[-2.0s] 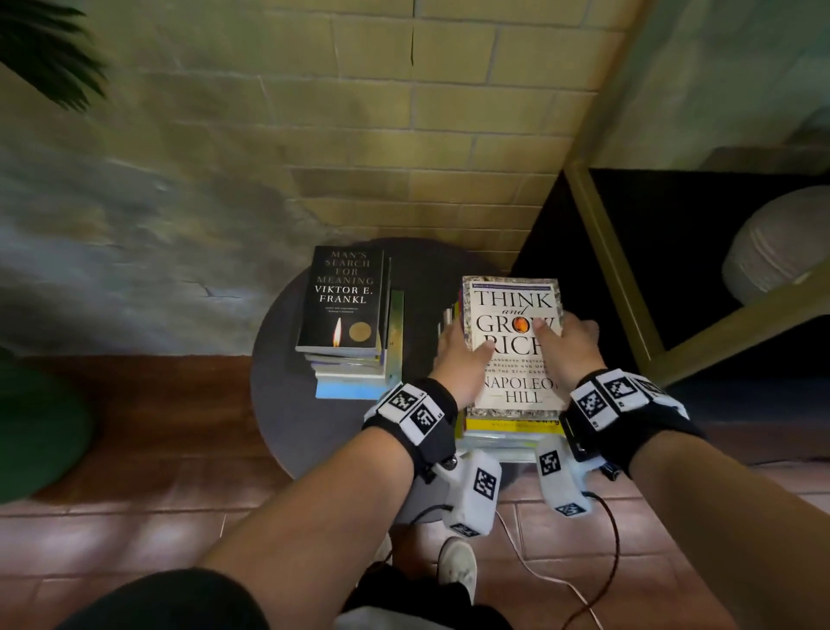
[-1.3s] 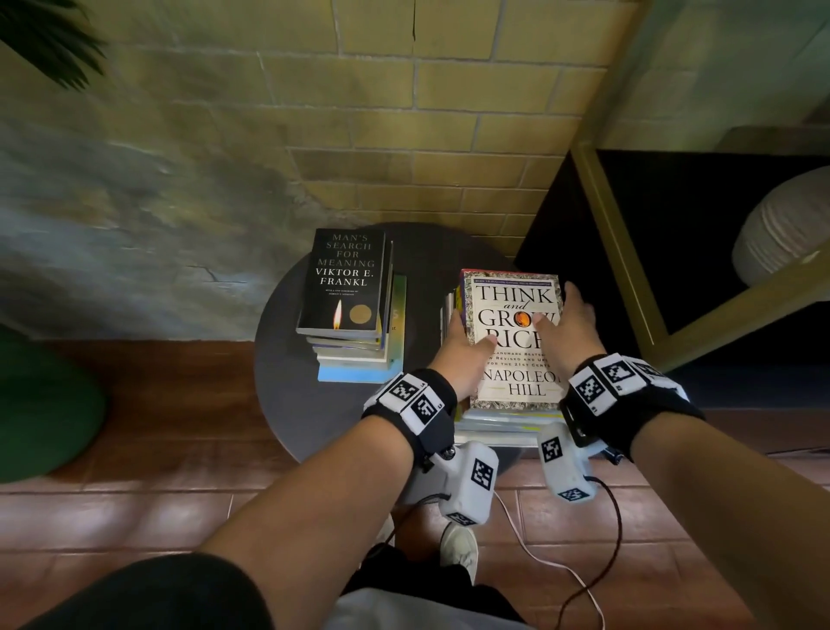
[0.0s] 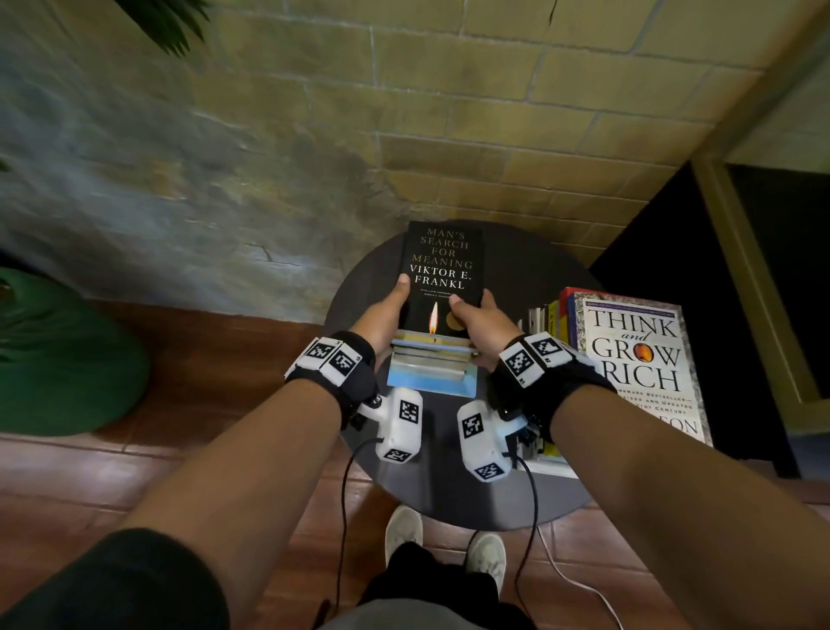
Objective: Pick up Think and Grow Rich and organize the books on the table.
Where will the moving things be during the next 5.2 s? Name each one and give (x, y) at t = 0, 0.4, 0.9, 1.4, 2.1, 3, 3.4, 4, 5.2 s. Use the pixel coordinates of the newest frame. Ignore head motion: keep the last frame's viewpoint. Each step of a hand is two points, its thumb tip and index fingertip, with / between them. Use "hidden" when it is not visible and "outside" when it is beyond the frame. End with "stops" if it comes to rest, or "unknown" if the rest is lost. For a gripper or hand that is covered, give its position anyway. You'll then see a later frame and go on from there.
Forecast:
book stack topped by black Man's Search for Meaning: (440, 290) (440, 290) (440, 290) (438, 289) (440, 288) (441, 286) (441, 287) (440, 287) (437, 233)
left hand: (410, 274)/(427, 300) (418, 270)/(426, 294) (407, 366)/(398, 340) (396, 347)/(386, 342) (406, 348)/(393, 332) (429, 338)/(394, 271) (428, 339)/(404, 280) (414, 391)/(378, 340) (420, 331)/(407, 298)
right hand: (442, 294)/(475, 289) (446, 287)/(475, 295) (456, 367)/(472, 360) (448, 356)/(468, 364) (459, 354)/(475, 347) (447, 334)/(486, 280) (449, 335)/(486, 281) (447, 395)/(489, 354) (431, 335)/(446, 309)

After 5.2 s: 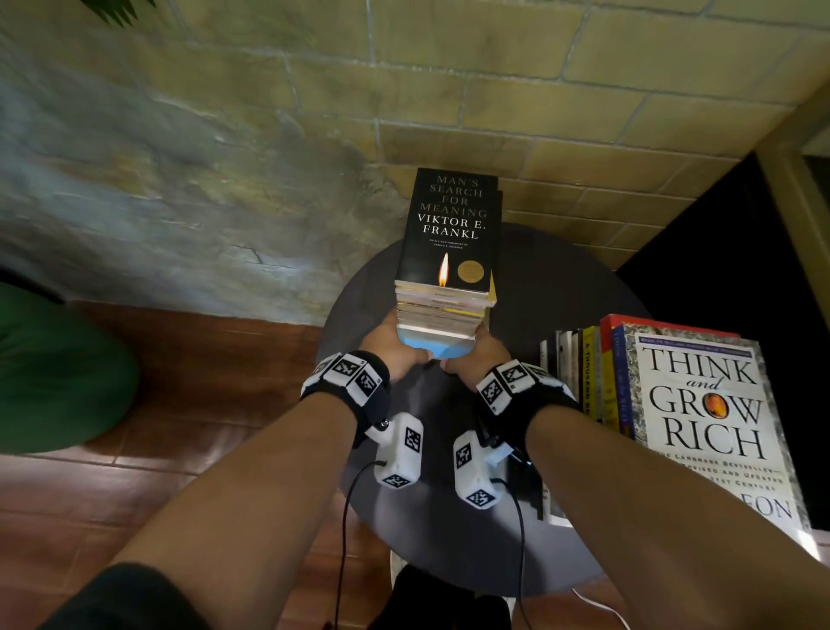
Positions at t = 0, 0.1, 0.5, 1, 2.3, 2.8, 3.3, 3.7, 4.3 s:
book stack topped by white Think and Grow Rich: (704, 429) (704, 429) (704, 429) (704, 429) (663, 419) (670, 420) (690, 434) (644, 405) (613, 345)
left hand: (428, 358)/(412, 317) (428, 355)/(412, 314) (430, 370)/(401, 339) (489, 445)/(485, 418) (618, 518)/(574, 466) (633, 539)/(576, 437) (659, 538)/(607, 405) (603, 558)/(552, 464) (567, 475)/(531, 409)
right hand: (441, 360)/(458, 327) (440, 358)/(458, 324) (471, 359)/(494, 332) (536, 410)/(534, 391) (698, 544)/(695, 500) (692, 543)/(725, 463) (697, 544)/(767, 451) (644, 561)/(655, 506) (612, 473)/(624, 438)

